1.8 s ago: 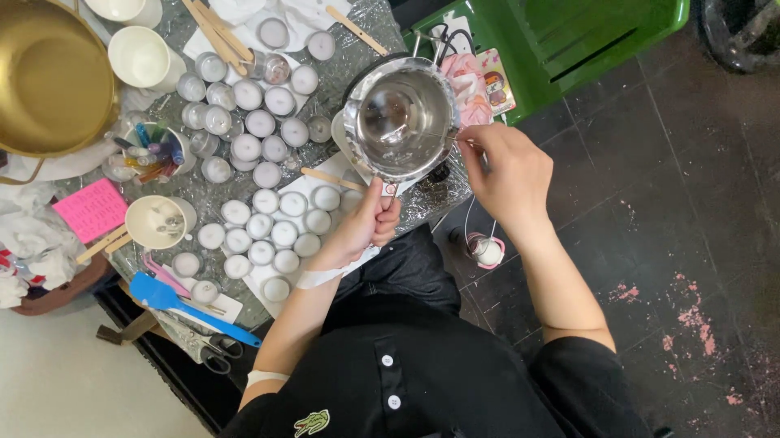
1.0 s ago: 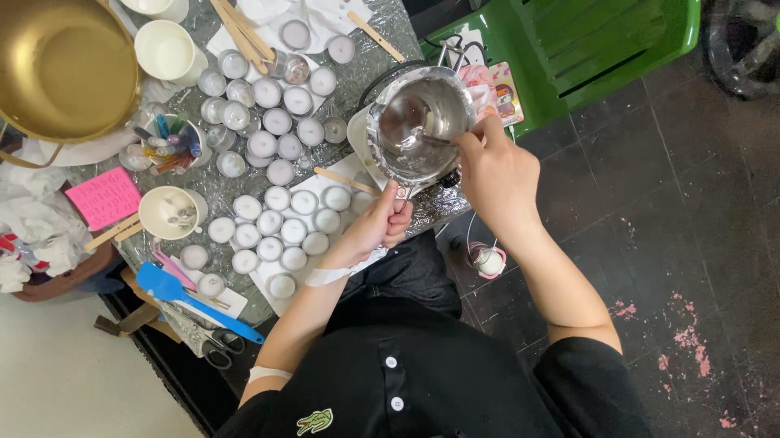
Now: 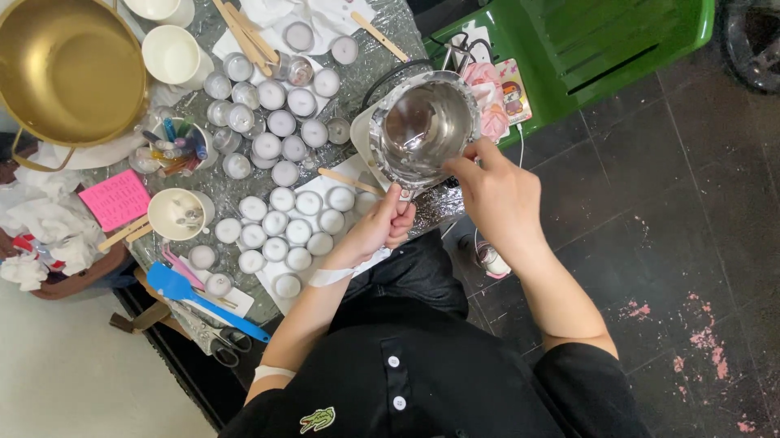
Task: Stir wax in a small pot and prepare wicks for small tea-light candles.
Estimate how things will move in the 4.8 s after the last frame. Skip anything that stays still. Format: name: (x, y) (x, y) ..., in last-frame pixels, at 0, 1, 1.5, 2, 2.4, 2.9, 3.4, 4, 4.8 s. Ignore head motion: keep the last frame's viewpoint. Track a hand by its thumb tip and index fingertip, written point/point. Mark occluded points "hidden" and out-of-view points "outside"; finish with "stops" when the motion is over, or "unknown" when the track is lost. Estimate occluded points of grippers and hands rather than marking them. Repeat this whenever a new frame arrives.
thin metal stirring tool: (433, 164) (446, 148) (448, 155) (448, 165) (443, 174) (443, 150) (435, 153) (451, 140) (478, 100)
left hand: (396, 186)/(393, 224) (397, 187)/(394, 225) (398, 186)/(395, 225) (401, 189)/(398, 226) (402, 191)/(400, 227) (399, 189)/(397, 226) (400, 190)/(396, 227) (391, 183)/(388, 223) (379, 183)/(397, 208)
right hand: (460, 174)/(449, 166) (482, 157)/(466, 143) (484, 164)/(471, 155) (469, 173)/(467, 166) (462, 182)/(459, 176) (462, 157)/(460, 151) (467, 162)/(458, 153) (478, 143)/(474, 135) (496, 105)/(500, 97)

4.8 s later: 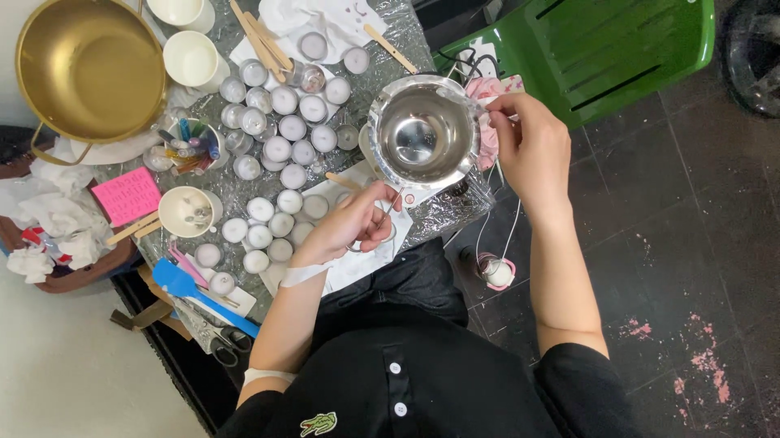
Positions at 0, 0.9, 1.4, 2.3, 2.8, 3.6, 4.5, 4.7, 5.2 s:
thin metal stirring tool: (477, 107) (453, 91) (435, 96) (421, 98) (419, 102) (414, 95) (406, 115) (406, 131) (443, 149)
left hand: (381, 185)/(398, 210) (401, 192)/(418, 220) (412, 195)/(432, 223) (411, 191)/(429, 226) (408, 190)/(426, 225) (411, 190)/(428, 225) (406, 190)/(419, 226) (407, 190)/(420, 228) (400, 190)/(414, 228)
right hand: (494, 112)/(497, 104) (468, 97)/(471, 89) (447, 102)/(452, 99) (434, 106)/(437, 105) (433, 112)/(435, 110) (433, 106)/(436, 107) (420, 121)/(422, 115) (426, 135)/(423, 128) (461, 155)/(454, 148)

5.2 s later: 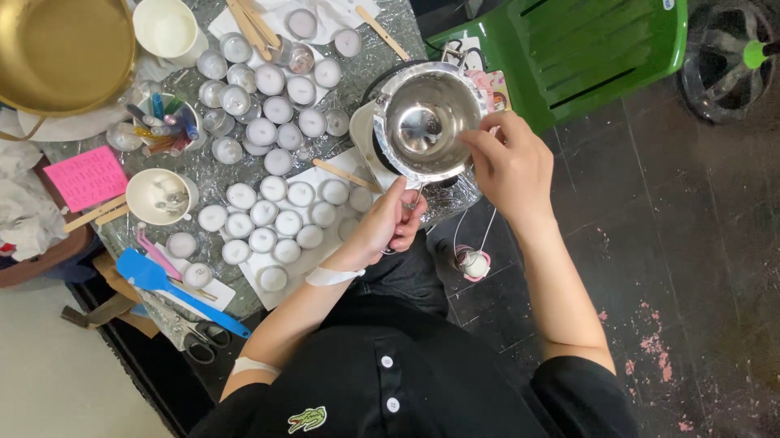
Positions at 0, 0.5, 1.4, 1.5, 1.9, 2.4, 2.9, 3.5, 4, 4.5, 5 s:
small steel melting pot: (430, 120) (449, 123) (462, 124) (463, 125) (465, 125) (461, 122) (456, 122) (452, 123) (415, 155) (416, 411) (416, 411)
thin metal stirring tool: (452, 136) (449, 140) (471, 163) (473, 166) (475, 168) (498, 179) (479, 156) (507, 157) (471, 160) (514, 262) (311, 297)
left hand: (401, 178)/(414, 217) (407, 182)/(415, 221) (413, 188)/(415, 222) (413, 188)/(415, 222) (412, 187)/(420, 222) (407, 181)/(413, 220) (404, 181)/(414, 218) (399, 176)/(409, 215) (389, 177)/(409, 186) (424, 253)/(409, 227) (318, 321)/(319, 310)
right hand: (469, 143)/(464, 136) (477, 151)/(464, 142) (495, 166)/(491, 145) (490, 172)/(490, 151) (504, 175)/(506, 168) (530, 183)/(541, 185) (507, 164)/(518, 160) (536, 168)/(553, 168) (483, 182)/(490, 174) (512, 282)/(531, 282) (330, 319)/(342, 315)

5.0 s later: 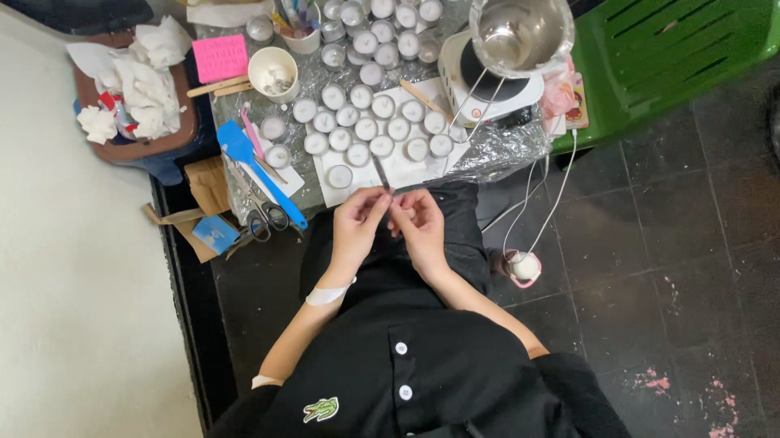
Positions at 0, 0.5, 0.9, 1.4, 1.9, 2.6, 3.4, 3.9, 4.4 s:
thin metal stirring tool: (385, 180) (403, 189) (406, 178) (412, 183) (419, 176) (415, 180) (427, 184) (413, 182) (411, 185)
left hand: (386, 200)/(387, 194) (388, 204)/(384, 188) (390, 198)/(389, 180) (389, 192)/(386, 179) (389, 194)/(387, 179) (388, 192)/(385, 179) (400, 201)/(398, 183) (410, 198)/(410, 185) (408, 194)/(410, 184)
right hand: (394, 206)/(404, 206) (418, 207)/(416, 197) (418, 196)/(414, 191) (429, 200)/(425, 198) (434, 190)/(433, 184) (428, 197)/(433, 201) (445, 199)/(439, 201) (429, 202)/(424, 203) (423, 206)/(419, 198)

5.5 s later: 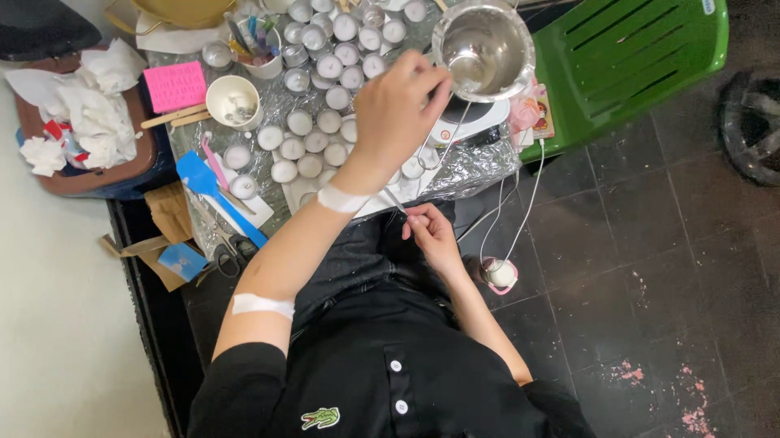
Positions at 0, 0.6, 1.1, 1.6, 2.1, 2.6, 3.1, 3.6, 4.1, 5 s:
thin metal stirring tool: (397, 204) (390, 200) (394, 197) (380, 192) (388, 196) (398, 193) (354, 203) (357, 206) stops
blue silicone spatula: (217, 196) (217, 196) (217, 196) (217, 196) (217, 196) (217, 196) (217, 196) (217, 196) (218, 184) (194, 175)
left hand: (448, 82)/(443, 83) (461, 45)/(485, 34) (357, 191)/(359, 184) (361, 217)/(358, 204) (363, 211)/(361, 205) (376, 226)/(368, 213) (300, 204)/(296, 197) (187, 159)/(181, 165) (195, 158)/(189, 168) (166, 152)/(159, 154)
right hand: (411, 217)/(405, 214) (406, 216)/(403, 214) (413, 211)/(411, 206) (398, 204)/(397, 202) (405, 208)/(407, 207) (413, 211)/(407, 209) (370, 226)/(365, 223) (375, 228)/(371, 224) (378, 229)/(373, 225) (374, 220)/(372, 232)

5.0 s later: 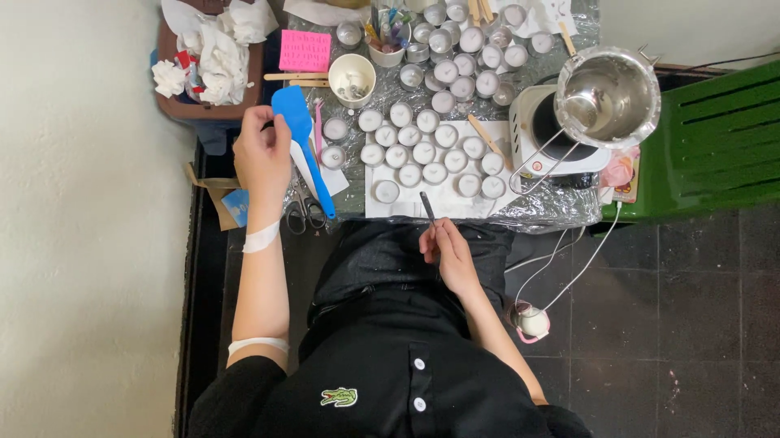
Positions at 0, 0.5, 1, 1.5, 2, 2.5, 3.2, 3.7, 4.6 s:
thin metal stirring tool: (429, 211) (556, 209) (621, 192) (631, 188) (637, 188) (655, 182) (635, 189) (646, 196) (663, 181)
blue silicone spatula: (302, 142) (527, 181) (594, 173) (594, 175) (598, 175) (612, 172) (600, 164) (608, 169) (626, 155)
left hand: (280, 117)/(273, 118) (514, 148)/(512, 141) (590, 140)/(585, 133) (595, 141)/(590, 135) (605, 133)/(592, 135) (609, 114)/(611, 111) (585, 102)/(592, 92) (592, 142)/(586, 138) (583, 118)/(589, 117)
right hand: (438, 228)/(432, 239) (495, 217)/(514, 224) (558, 206)/(577, 214) (564, 206)/(584, 216) (569, 204)/(588, 214) (585, 200)/(601, 211) (585, 192)/(598, 216) (590, 194)/(602, 223) (603, 181)/(616, 193)

